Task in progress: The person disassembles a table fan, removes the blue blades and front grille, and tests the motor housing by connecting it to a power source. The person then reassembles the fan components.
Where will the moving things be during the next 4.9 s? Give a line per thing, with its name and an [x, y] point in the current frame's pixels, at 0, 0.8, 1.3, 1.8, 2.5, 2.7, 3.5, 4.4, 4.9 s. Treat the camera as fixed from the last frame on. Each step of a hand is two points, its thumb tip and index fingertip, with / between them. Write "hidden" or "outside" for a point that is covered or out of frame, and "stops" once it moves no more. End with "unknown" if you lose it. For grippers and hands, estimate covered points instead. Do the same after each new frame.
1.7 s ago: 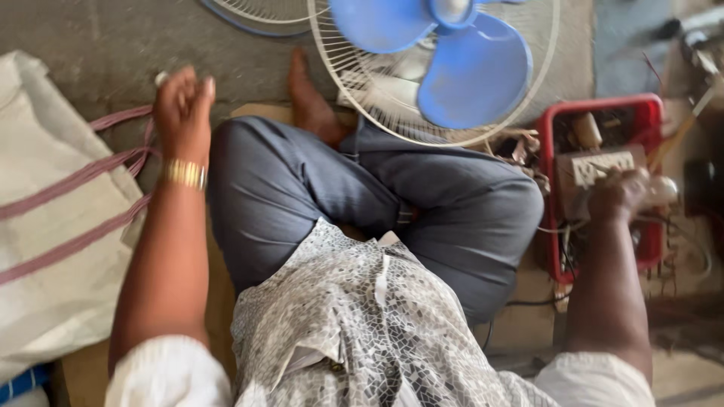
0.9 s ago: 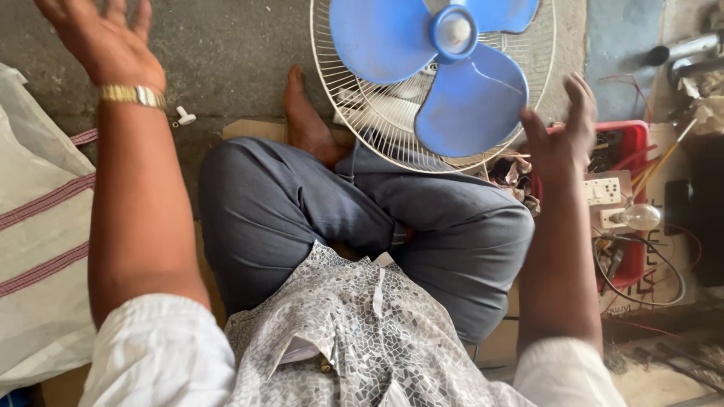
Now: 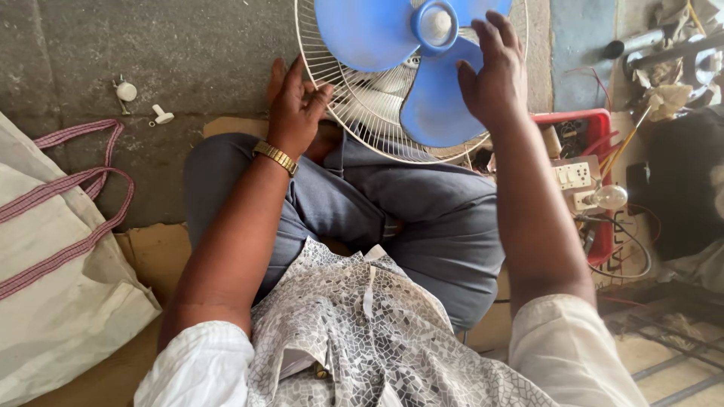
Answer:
white table fan with blue blades: [421, 43] [415, 30] [407, 43] [415, 48] [413, 46] [412, 49] [404, 56] [403, 77] [395, 82]
left hand: [329, 88]/[303, 51] [318, 104]/[311, 73] [306, 110]/[294, 70] [314, 112]/[305, 77] [304, 106]/[289, 68] [304, 108]/[292, 71] [267, 86]/[269, 82] [277, 94]/[275, 87] [268, 89]/[265, 85]
right hand: [463, 63]/[476, 18] [414, 26]/[422, 47] [415, 42]/[411, 38] [425, 34]/[434, 17] [417, 17]/[427, 47] [506, 110]/[513, 125] [543, 187]/[549, 182] [530, 186]/[527, 187] [514, 180]/[518, 179]

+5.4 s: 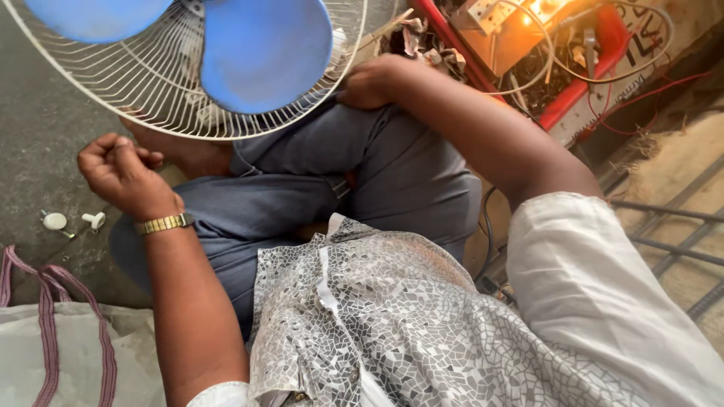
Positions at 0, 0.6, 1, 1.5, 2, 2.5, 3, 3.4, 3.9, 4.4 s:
left hand: [120, 140]/[115, 139] [321, 205]/[312, 195] [316, 197]/[311, 187] [313, 194]/[308, 185] [311, 191]/[307, 182] stops
right hand: [336, 98]/[341, 86] [321, 106]/[321, 98] [308, 90]/[301, 80] [312, 91]/[299, 82] [317, 94]/[300, 86] [279, 84]/[275, 73] [311, 97]/[298, 82] [311, 93]/[291, 78] [306, 90]/[293, 75] [297, 88]/[288, 77]

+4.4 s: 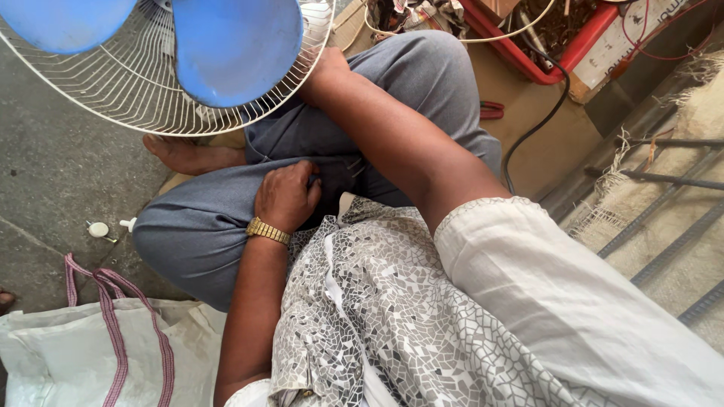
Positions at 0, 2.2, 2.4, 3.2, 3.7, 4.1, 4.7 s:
white table fan with blue blades: [167, 14] [167, 14] [167, 14] [167, 14] [167, 14] outside outside
left hand: [319, 180]/[313, 173] [309, 134]/[309, 119] [278, 107]/[282, 92] [303, 149]/[304, 140] [305, 144]/[296, 143] [168, 98]/[162, 84] [193, 90]/[180, 76]

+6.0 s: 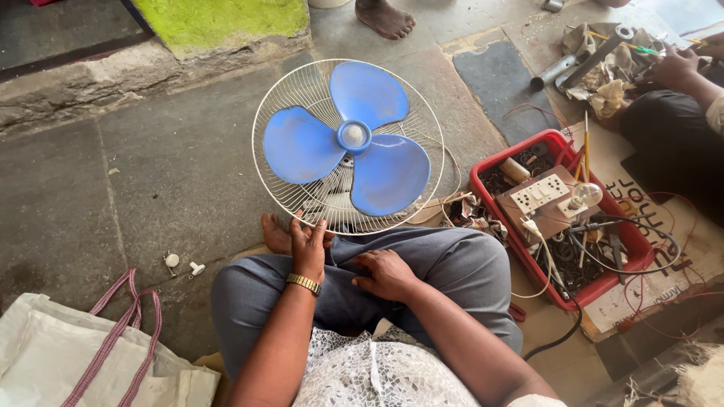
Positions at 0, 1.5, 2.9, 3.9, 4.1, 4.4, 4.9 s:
white table fan with blue blades: [351, 147] [349, 155] [346, 164] [350, 164] stops
left hand: [322, 222]/[303, 209] [331, 235]/[324, 223] [313, 238]/[309, 227] [309, 239]/[302, 229] [314, 241]/[306, 230] [312, 238]/[311, 230] [271, 205]/[243, 204]
right hand: [354, 283]/[355, 261] [354, 287]/[355, 266] [378, 221]/[377, 213] unknown

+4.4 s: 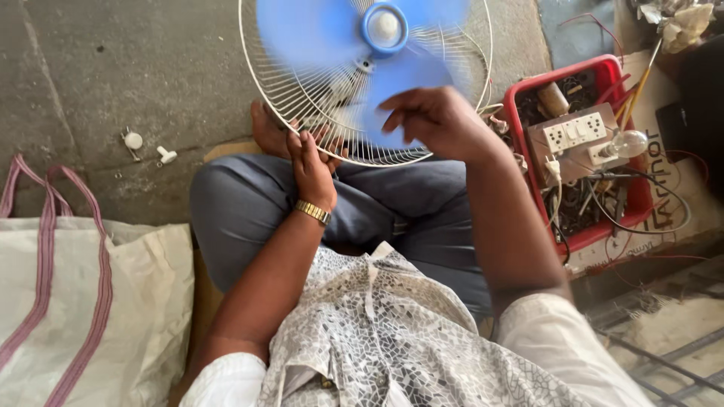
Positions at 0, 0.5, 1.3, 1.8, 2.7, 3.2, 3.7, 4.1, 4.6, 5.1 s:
white table fan with blue blades: [373, 45] [367, 50] [359, 39] [365, 46] [388, 38] [386, 30] [398, 45] [407, 46] [403, 57] [393, 77]
left hand: [305, 133]/[304, 123] [259, 83]/[221, 75] [301, 115]/[278, 98] [246, 40]/[249, 24] [266, 59]/[283, 57] [279, 62]/[292, 65] [331, 92]/[321, 82] [360, 107]/[342, 97] [346, 106]/[335, 99] [333, 106]/[337, 108]
right hand: [414, 125]/[393, 113] [488, 89]/[484, 94] [504, 80]/[480, 80] [466, 106]/[475, 72] [423, 141]/[414, 99] [482, 151]/[504, 105] [494, 162]/[517, 119] [490, 153]/[516, 104] [478, 148]/[505, 96] [480, 133]/[502, 80]

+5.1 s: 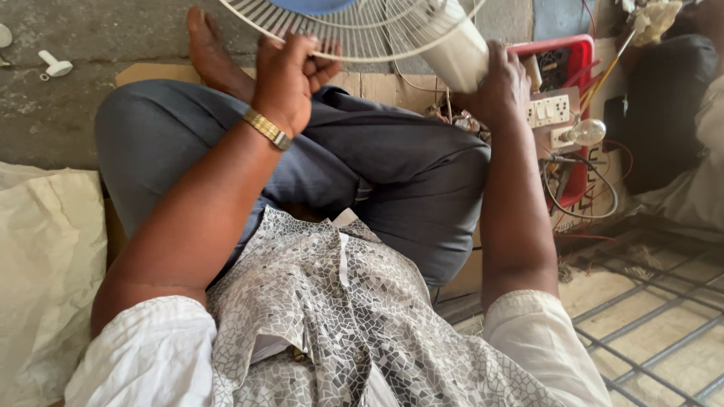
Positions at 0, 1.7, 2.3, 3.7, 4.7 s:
white table fan with blue blades: [379, 14] outside outside outside outside
left hand: [306, 38]/[311, 41] outside outside [324, 66]/[281, 27] [247, 27]/outside
right hand: [456, 99]/[490, 43] [462, 8]/outside [446, 11]/outside [419, 101]/[449, 50] outside

